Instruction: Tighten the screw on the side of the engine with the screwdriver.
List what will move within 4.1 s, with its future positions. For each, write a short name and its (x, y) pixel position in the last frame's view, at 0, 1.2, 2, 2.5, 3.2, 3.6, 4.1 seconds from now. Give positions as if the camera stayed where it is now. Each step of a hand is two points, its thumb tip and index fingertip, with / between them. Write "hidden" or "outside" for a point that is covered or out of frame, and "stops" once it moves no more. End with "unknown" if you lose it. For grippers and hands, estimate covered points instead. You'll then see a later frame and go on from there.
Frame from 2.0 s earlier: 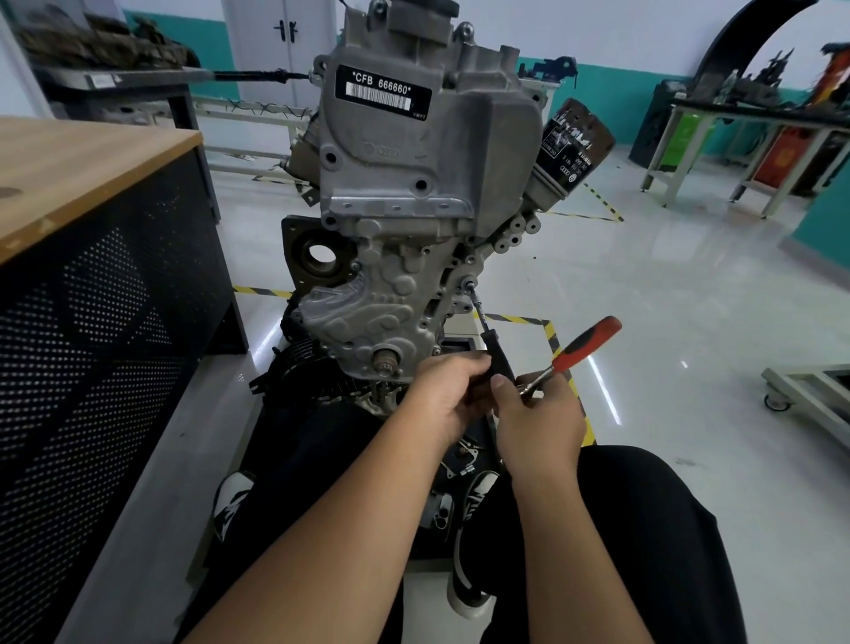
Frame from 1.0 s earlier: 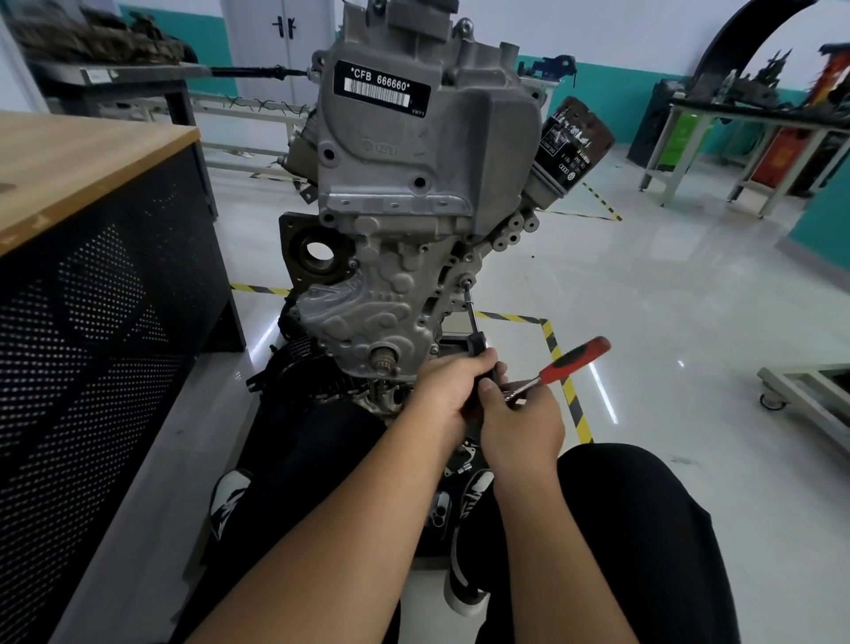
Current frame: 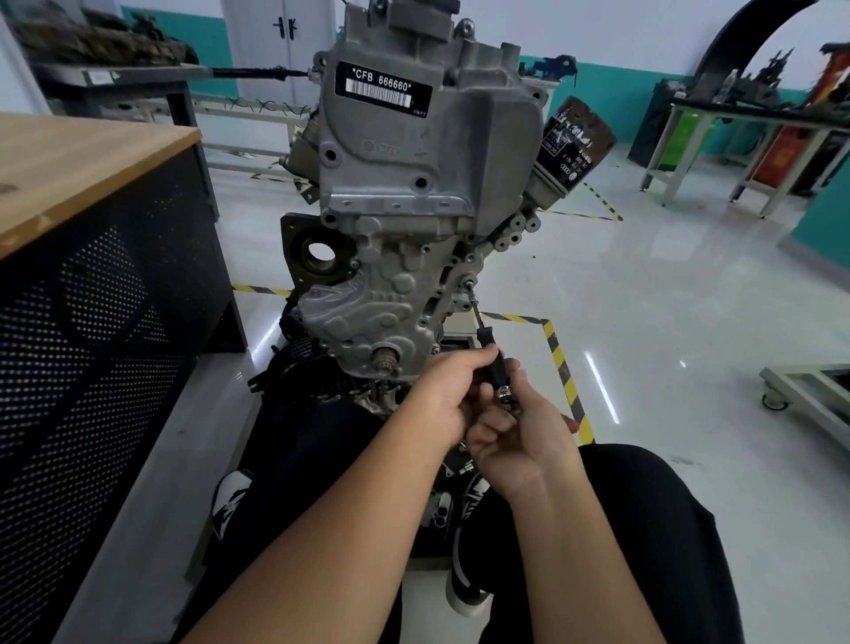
black socket screwdriver with red-handled ratchet: (498, 369) (483, 348) (493, 370) (493, 374) (486, 374) (486, 373) (497, 372)
right hand: (508, 365)/(494, 367) (494, 376)/(500, 385) (503, 371)/(490, 368) (502, 373)/(487, 373) (496, 376)/(485, 377) (500, 375)/(494, 381) (504, 372)/(490, 377)

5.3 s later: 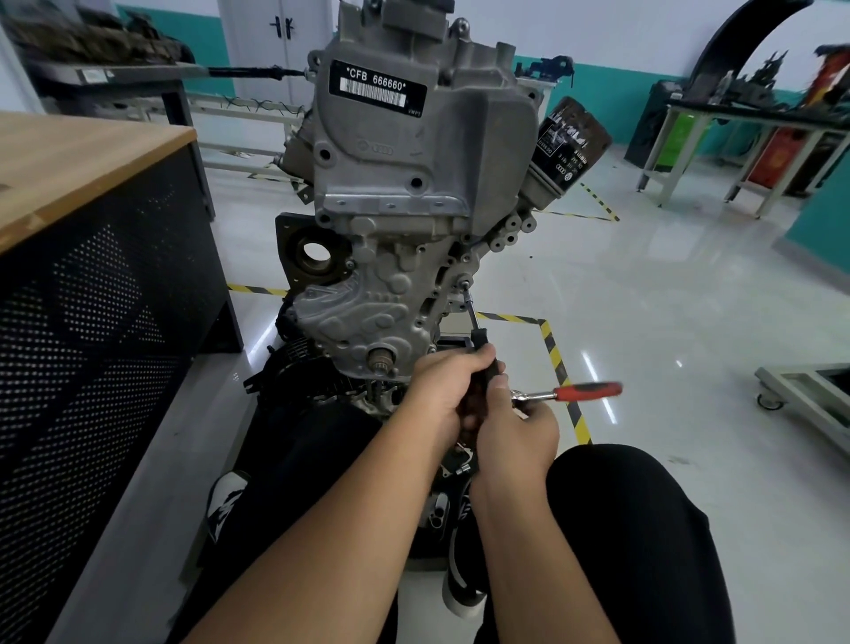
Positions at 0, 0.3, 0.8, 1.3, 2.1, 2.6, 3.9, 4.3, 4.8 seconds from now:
black socket screwdriver with red-handled ratchet: (482, 344) (487, 365) (490, 356) (486, 343) (483, 343) (486, 345) (485, 367) (491, 364) (484, 376)
right hand: (499, 378)/(496, 388) (485, 373)/(504, 382) (501, 366)/(495, 389) (507, 367)/(503, 392) (491, 372)/(502, 396) (480, 376)/(501, 389) (496, 368)/(492, 402) (504, 367)/(493, 402) (499, 377)/(488, 409)

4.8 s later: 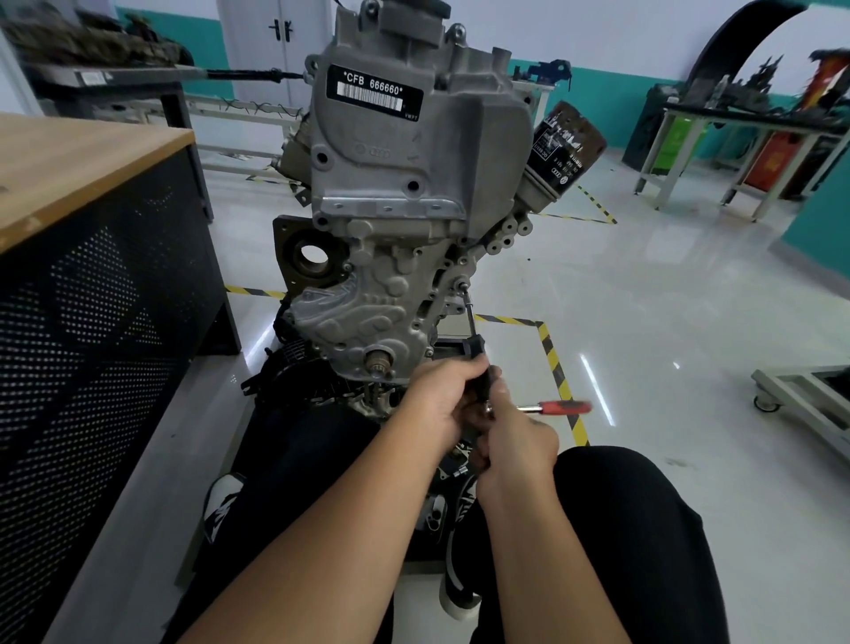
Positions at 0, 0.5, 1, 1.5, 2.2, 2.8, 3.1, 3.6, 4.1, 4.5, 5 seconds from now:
black socket screwdriver with red-handled ratchet: (481, 378) (480, 375) (478, 367) (492, 370) (488, 366) (483, 375) (490, 373) (487, 373) (491, 363) (480, 373) (491, 368)
left hand: (490, 365)/(493, 367) (488, 362)/(493, 367) (489, 356)/(491, 363) (490, 360)/(496, 365) (501, 351)/(501, 368) (496, 368)/(498, 375) (496, 359)/(498, 365) (500, 361)/(495, 367) (502, 355)/(500, 363) (498, 355)/(497, 367) (492, 357)/(499, 364)
right hand: (496, 379)/(484, 411) (478, 381)/(490, 407) (479, 375)/(490, 410) (514, 379)/(495, 412) (485, 371)/(490, 396) (485, 380)/(492, 399) (505, 373)/(489, 409) (488, 378)/(496, 401) (494, 370)/(495, 401) (494, 375)/(489, 411) (507, 374)/(488, 411)

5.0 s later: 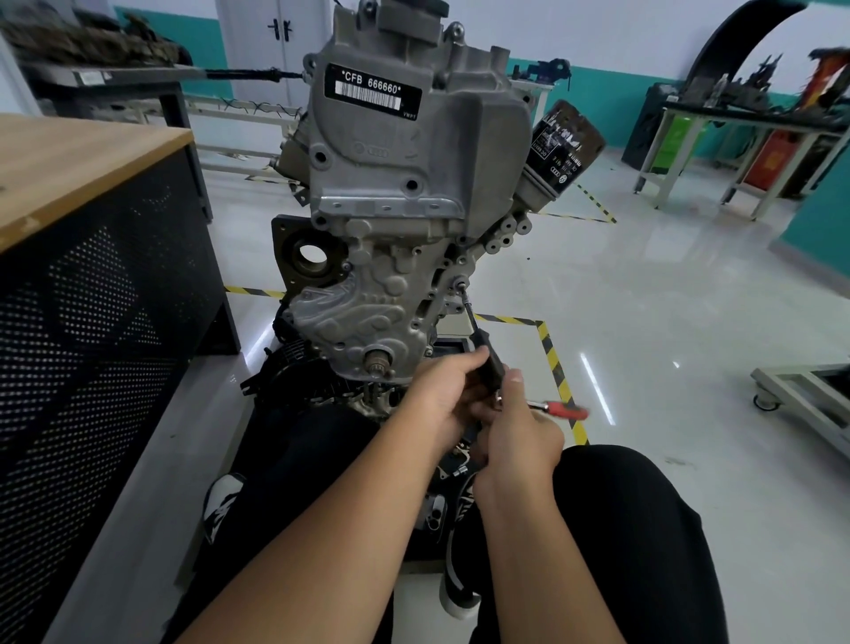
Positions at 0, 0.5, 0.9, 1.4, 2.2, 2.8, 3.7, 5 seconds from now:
black socket screwdriver with red-handled ratchet: (490, 368) (481, 373) (481, 372) (474, 365) (473, 365) (470, 348) (487, 358) (473, 366)
left hand: (491, 356)/(498, 363) (497, 358)/(496, 369) (497, 357)/(494, 369) (487, 345)/(496, 358) (485, 350)/(496, 372) (487, 362)/(494, 379) (481, 368)/(505, 368) (468, 290)/(469, 293)
right hand: (506, 373)/(488, 410) (475, 378)/(490, 408) (472, 380)/(486, 404) (481, 372)/(469, 389) (484, 367)/(473, 363) (487, 365)/(475, 384) (492, 378)/(496, 377) (475, 385)/(481, 387)

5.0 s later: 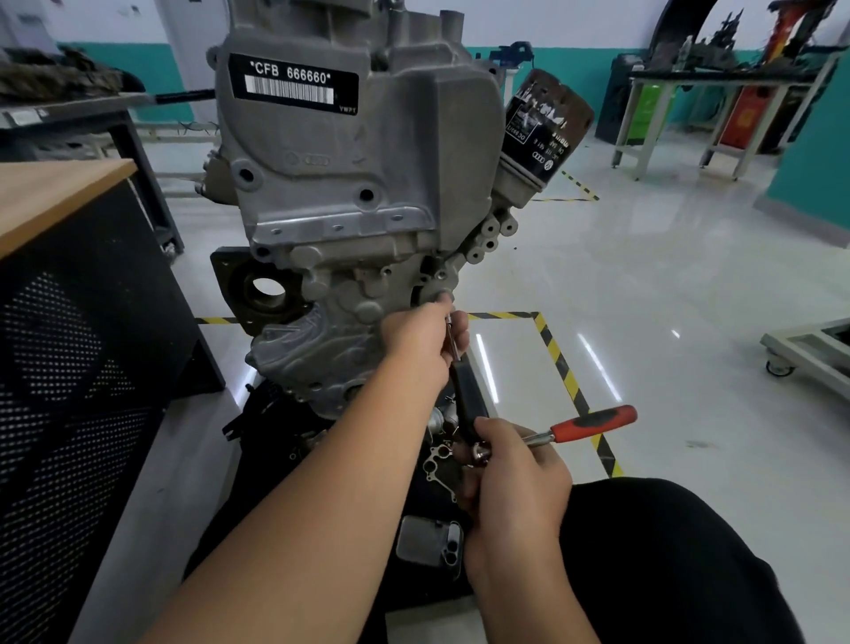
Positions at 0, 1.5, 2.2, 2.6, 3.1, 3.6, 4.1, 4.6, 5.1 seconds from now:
black socket screwdriver with red-handled ratchet: (469, 398) (482, 410) (471, 404) (463, 421) (454, 440) (481, 410) (486, 410) (483, 411) (476, 406)
left hand: (453, 307)/(454, 310) (457, 309)/(459, 307) (445, 316)/(447, 317) (440, 331)/(439, 333) (450, 350)/(455, 352) (456, 334)/(458, 337) (455, 330)/(457, 333) (464, 352)/(480, 354) (450, 361)/(471, 376)
right hand: (474, 426)/(481, 427) (492, 426)/(499, 417) (486, 431)/(487, 422) (449, 431)/(449, 437) (436, 446)/(451, 431) (468, 420)/(472, 421) (471, 406)/(471, 413) (493, 399)/(475, 398) (481, 402)/(462, 400)

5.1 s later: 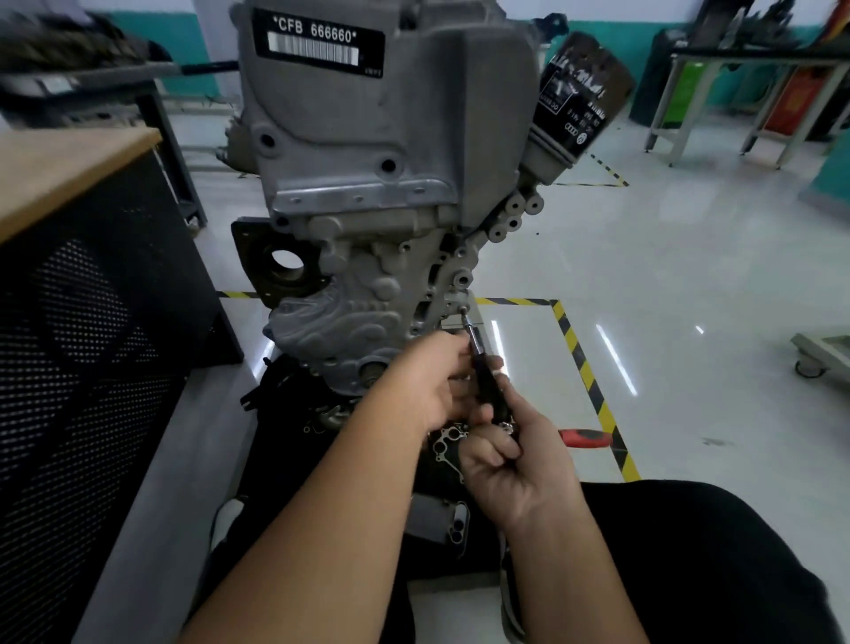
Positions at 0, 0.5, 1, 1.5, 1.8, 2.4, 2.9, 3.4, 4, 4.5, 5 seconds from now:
black socket screwdriver with red-handled ratchet: (489, 388) (481, 391) (479, 390) (489, 395) (484, 390) (473, 402) (492, 399) (494, 404) (490, 397) (493, 411) (492, 407)
left hand: (465, 342)/(485, 357) (486, 371)/(479, 372) (478, 366)/(484, 377) (491, 378)/(494, 388) (482, 371)/(498, 390) (490, 386)/(486, 389) (496, 387)/(503, 395) (502, 383)/(503, 394) (503, 379)/(508, 390) (499, 392)/(501, 397) (493, 384)/(504, 394)
right hand: (495, 384)/(475, 381) (463, 406)/(485, 421) (482, 411)/(496, 419) (504, 406)/(517, 408) (511, 403)/(494, 413) (477, 423)/(482, 415) (513, 415)/(515, 424) (526, 399)/(532, 419) (517, 398)/(506, 428) (527, 414)/(492, 433) (513, 406)/(490, 414)

